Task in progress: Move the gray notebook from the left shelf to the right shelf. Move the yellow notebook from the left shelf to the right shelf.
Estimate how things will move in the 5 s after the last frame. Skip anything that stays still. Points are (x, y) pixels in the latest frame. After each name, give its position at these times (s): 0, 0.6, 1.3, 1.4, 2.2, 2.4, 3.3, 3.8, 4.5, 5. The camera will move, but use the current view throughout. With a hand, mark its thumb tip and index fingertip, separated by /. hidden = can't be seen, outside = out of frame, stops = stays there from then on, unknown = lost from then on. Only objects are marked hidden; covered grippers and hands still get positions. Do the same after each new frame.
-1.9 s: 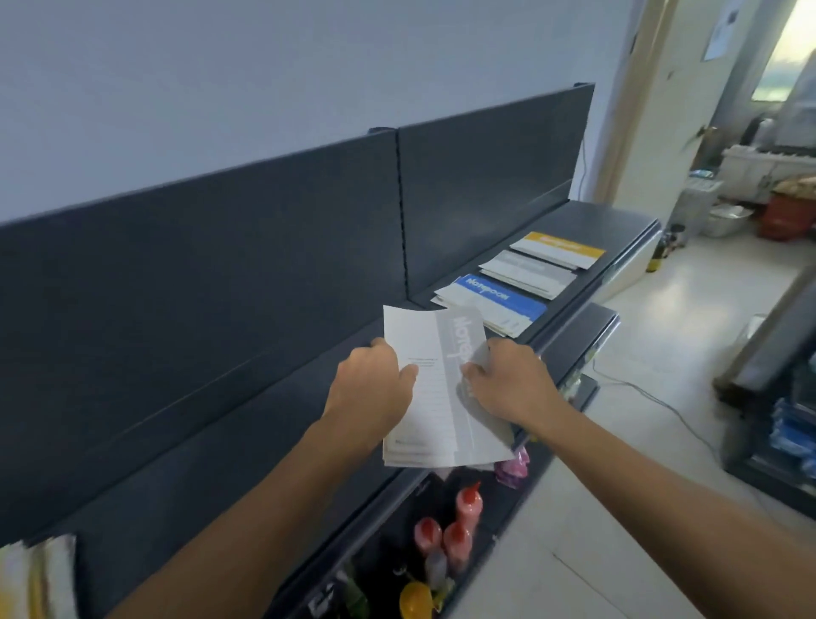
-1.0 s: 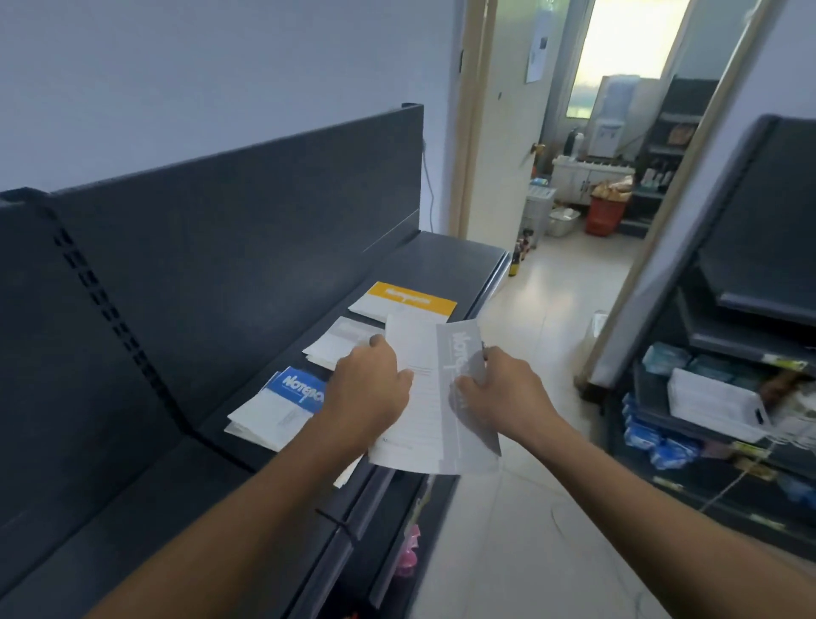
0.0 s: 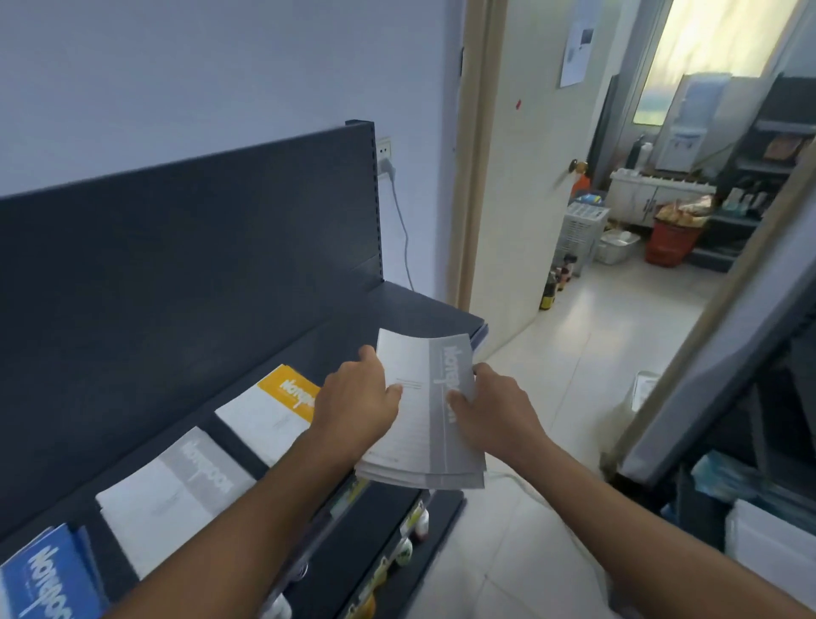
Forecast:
gray and white notebook bundle: (425, 408) (395, 351) (366, 359) stops
left hand: (397, 379)/(372, 364) (366, 336)/(344, 329) (346, 357)/(314, 354) (346, 360)/(318, 355) (306, 349)/(282, 351) (218, 406)/(193, 416) unknown
right hand: (456, 386)/(466, 379) (411, 327)/(410, 322) (373, 335)/(371, 331) (374, 338)/(373, 334) (329, 340)/(319, 330) (255, 386)/(240, 378) unknown

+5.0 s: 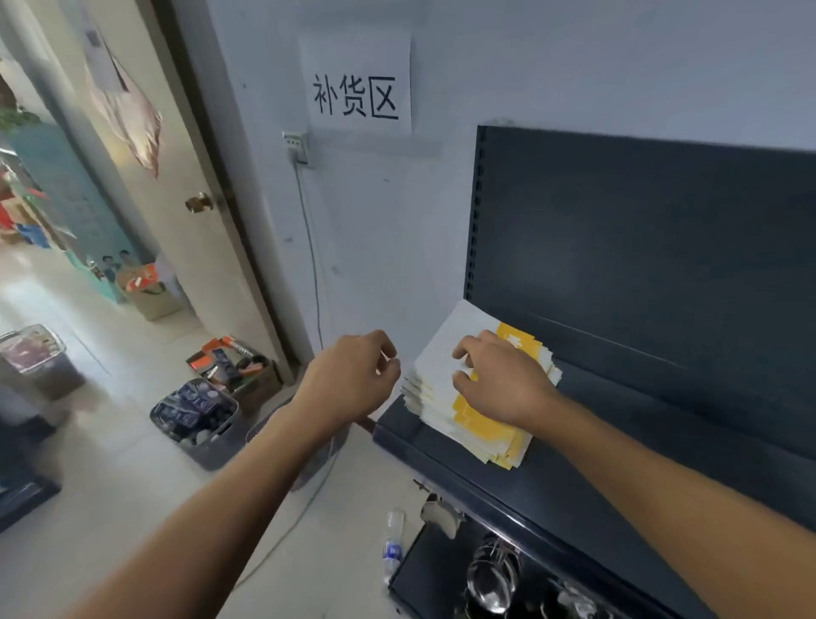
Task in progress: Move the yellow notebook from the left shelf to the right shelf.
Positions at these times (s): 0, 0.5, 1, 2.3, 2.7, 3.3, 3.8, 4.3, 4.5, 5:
yellow and white notebook bundle: (478, 373) (478, 373) (475, 368) (457, 351) (508, 367) outside hidden hidden hidden hidden
left hand: (397, 354)/(395, 351) (431, 324)/(429, 323) (458, 335)/(445, 327) (438, 318)/(438, 313) (496, 325)/(495, 328) outside/(796, 486) outside unknown
right hand: (454, 366)/(454, 353) (481, 350)/(486, 339) (510, 375)/(519, 389) (496, 360)/(504, 373) (545, 367)/(557, 376) outside unknown

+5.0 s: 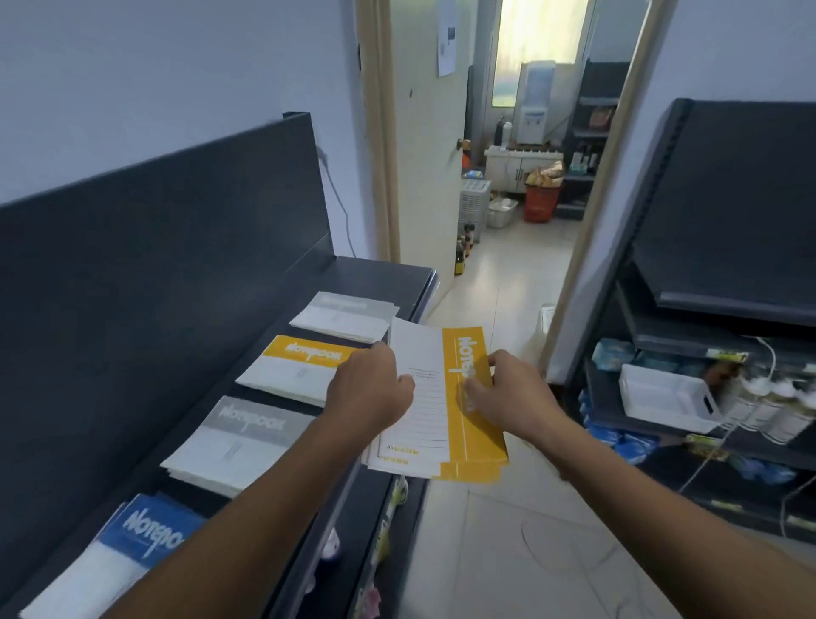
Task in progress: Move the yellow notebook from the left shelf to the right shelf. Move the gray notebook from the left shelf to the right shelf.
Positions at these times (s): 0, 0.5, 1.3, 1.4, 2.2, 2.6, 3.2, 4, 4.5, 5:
yellow and white notebook bundle: (437, 400) (481, 285) (409, 238) (398, 240) (390, 258) (395, 249) (391, 247) hidden hidden hidden
left hand: (405, 368)/(388, 366) (454, 267)/(441, 265) (384, 243)/(371, 237) (375, 248)/(359, 244) (369, 283)/(350, 283) (359, 269)/(346, 271) (291, 375)/(275, 386) outside unknown
right hand: (466, 372)/(480, 367) (499, 272)/(505, 270) (415, 229)/(414, 228) (402, 232)/(398, 231) (380, 262)/(377, 260) (369, 257)/(362, 251) (299, 357)/(280, 360) outside unknown

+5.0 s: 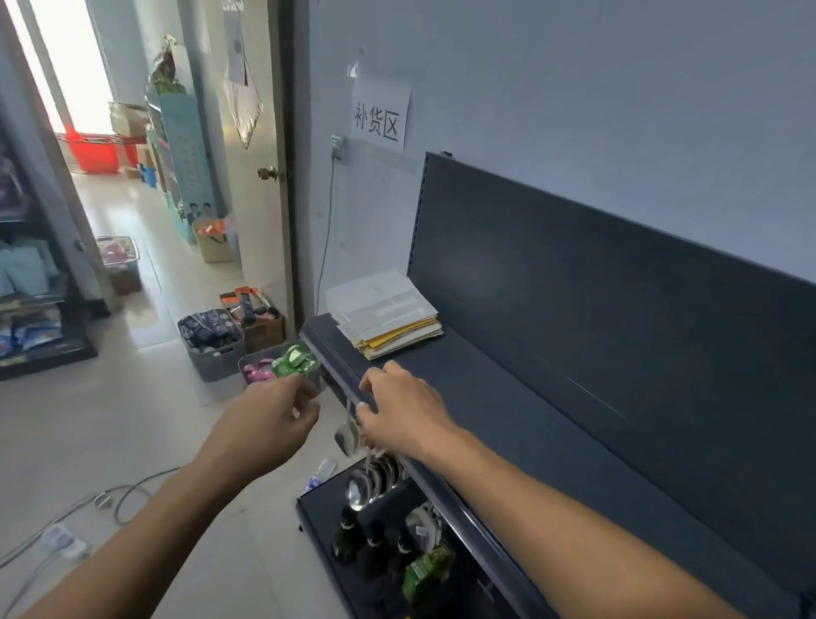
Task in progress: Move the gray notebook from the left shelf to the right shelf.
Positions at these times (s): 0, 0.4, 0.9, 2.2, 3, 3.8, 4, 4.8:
gray and white notebook bundle: (380, 305) (380, 305) (380, 305) (377, 304) (376, 309) (365, 296) (364, 290) (398, 311)
left hand: (315, 398)/(315, 395) (287, 331)/(290, 329) (327, 271)/(333, 270) (368, 283)/(364, 280) (368, 285)/(357, 282) (364, 277)/(357, 268) (361, 269)/(355, 263) (399, 280)/(399, 281)
right hand: (360, 399)/(366, 389) (325, 330)/(333, 324) (352, 277)/(360, 275) (386, 299)/(399, 309) (384, 310)/(403, 322) (365, 297)/(372, 307) (364, 297)/(364, 303) (408, 307)/(402, 317)

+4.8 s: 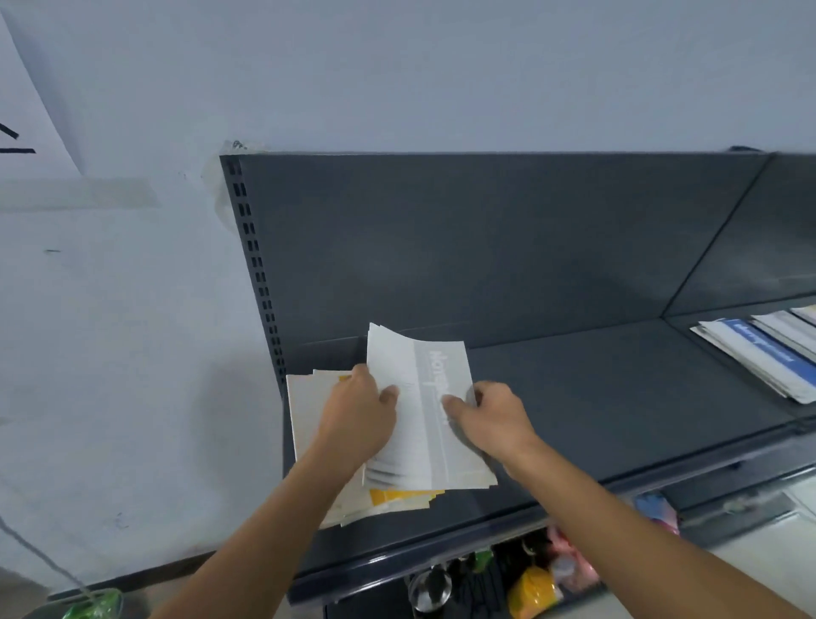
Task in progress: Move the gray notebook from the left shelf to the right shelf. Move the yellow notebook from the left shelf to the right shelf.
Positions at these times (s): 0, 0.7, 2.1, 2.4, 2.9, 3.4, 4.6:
gray and white notebook bundle: (423, 411) (759, 431) outside outside outside outside outside
left hand: (386, 378)/(370, 380) (722, 391)/(687, 380) outside outside outside (814, 329)/(796, 328) outside/(809, 339)
right hand: (450, 395)/(471, 411) (782, 421)/(795, 434) outside outside outside outside outside/(793, 323)

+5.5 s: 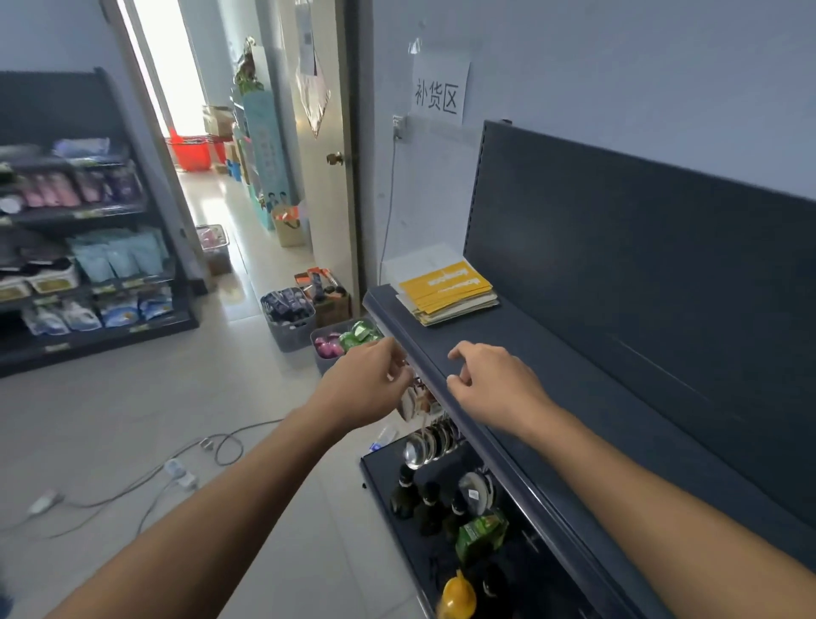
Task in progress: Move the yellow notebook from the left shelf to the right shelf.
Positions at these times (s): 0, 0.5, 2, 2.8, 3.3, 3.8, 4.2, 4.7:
yellow and white notebook bundle: (437, 279) (437, 279) (433, 278) (427, 277) (426, 275) (442, 277) (484, 302) (565, 454)
left hand: (410, 363)/(403, 360) (389, 284)/(387, 285) (435, 254)/(427, 253) (432, 258)/(432, 257) (433, 252)/(431, 252) (448, 256)/(455, 255) (494, 276)/(503, 271) (591, 401)/(604, 399)
right hand: (450, 369)/(450, 352) (422, 288)/(424, 276) (458, 288)/(466, 298) (443, 276)/(455, 289) (441, 278)/(459, 286) (462, 276)/(462, 283) (506, 301)/(509, 313) (606, 484)/(611, 506)

